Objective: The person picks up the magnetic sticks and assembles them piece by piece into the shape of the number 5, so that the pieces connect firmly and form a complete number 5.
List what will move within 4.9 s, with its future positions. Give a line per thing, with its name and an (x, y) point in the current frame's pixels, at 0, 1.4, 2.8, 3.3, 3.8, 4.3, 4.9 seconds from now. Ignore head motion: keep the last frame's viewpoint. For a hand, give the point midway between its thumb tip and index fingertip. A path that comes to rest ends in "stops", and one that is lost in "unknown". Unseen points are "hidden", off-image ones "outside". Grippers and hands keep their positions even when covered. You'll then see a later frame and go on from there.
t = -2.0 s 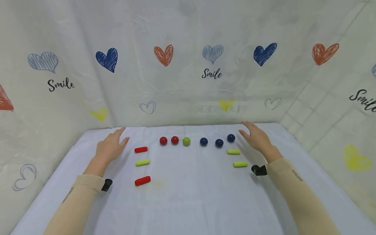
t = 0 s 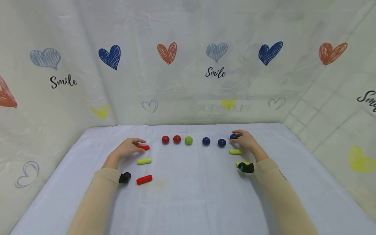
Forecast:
red magnetic stick: (143, 148) (144, 147) (156, 147) (166, 150) (172, 152) (181, 152) (186, 152)
dark blue magnetic ball: (233, 138) (236, 135) (225, 141) (217, 145) (210, 150) (206, 150) (202, 151)
left hand: (149, 148) (148, 148) (162, 148) (172, 151) (178, 153) (187, 154) (192, 153)
right hand: (237, 137) (239, 136) (226, 142) (220, 146) (213, 151) (209, 152) (205, 153)

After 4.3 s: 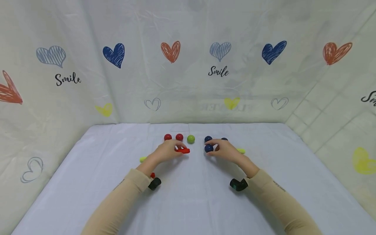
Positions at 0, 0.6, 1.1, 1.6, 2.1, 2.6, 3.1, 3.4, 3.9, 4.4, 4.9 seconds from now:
red magnetic stick: (184, 151) (189, 150) (192, 149) stops
left hand: (190, 152) (195, 152) (197, 151) (198, 151) (195, 148) (185, 144) (175, 138) (173, 135) (173, 136) stops

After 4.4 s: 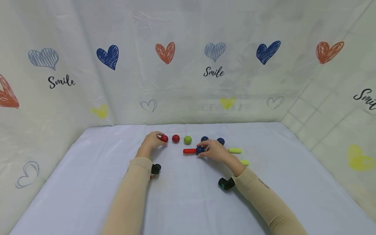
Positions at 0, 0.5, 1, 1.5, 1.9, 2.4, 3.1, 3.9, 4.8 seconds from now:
red magnetic ball: (164, 139) (164, 139) (163, 139) (165, 142) (167, 147) (172, 150) stops
left hand: (170, 140) (169, 140) (169, 141) (170, 144) (173, 149) (179, 153) (181, 153) (176, 151) (153, 157)

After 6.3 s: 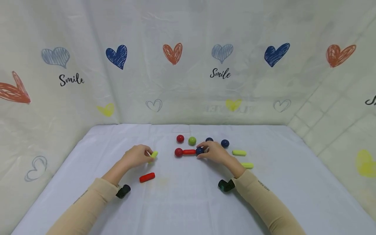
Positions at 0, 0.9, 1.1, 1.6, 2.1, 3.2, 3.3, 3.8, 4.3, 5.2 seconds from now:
lime green magnetic stick: (153, 156) (166, 161) (169, 162) (175, 163) stops
left hand: (158, 159) (172, 162) (175, 163) (180, 166) (182, 164) (183, 153) stops
right hand: (202, 153) (202, 153) (202, 153) (202, 153) (202, 153) (202, 152) (202, 151) (220, 142) (229, 143) (226, 143)

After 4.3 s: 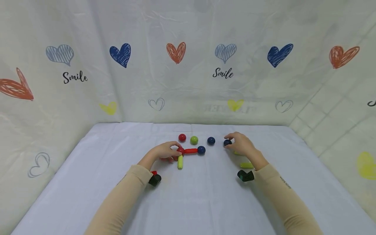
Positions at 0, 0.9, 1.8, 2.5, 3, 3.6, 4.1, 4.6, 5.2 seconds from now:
dark blue magnetic ball: (227, 143) (224, 142) (200, 154) (187, 167) (182, 172) stops
left hand: (186, 153) (186, 152) (186, 152) (186, 151) (187, 151) (187, 152) (187, 151) (186, 151) (181, 147)
right hand: (230, 143) (228, 143) (204, 156) (191, 169) (187, 174) (184, 172) (185, 172) (194, 162) (225, 153)

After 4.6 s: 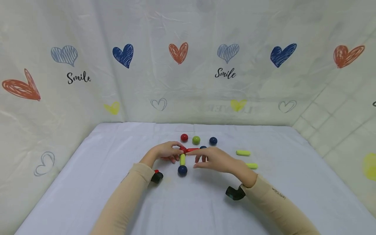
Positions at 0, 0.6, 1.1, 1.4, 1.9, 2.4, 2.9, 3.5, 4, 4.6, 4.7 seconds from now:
lime green magnetic stick: (243, 153) (243, 153) (243, 153) (243, 153) (243, 153) (236, 150) (220, 152) (205, 161) (199, 167) (194, 171) (194, 171)
left hand: (188, 151) (183, 147) (184, 161) (188, 170) stops
right hand: (196, 162) (227, 153) (243, 150) (247, 153) (247, 154) (240, 152) (224, 154) (210, 163) (203, 169) (199, 173) (198, 173)

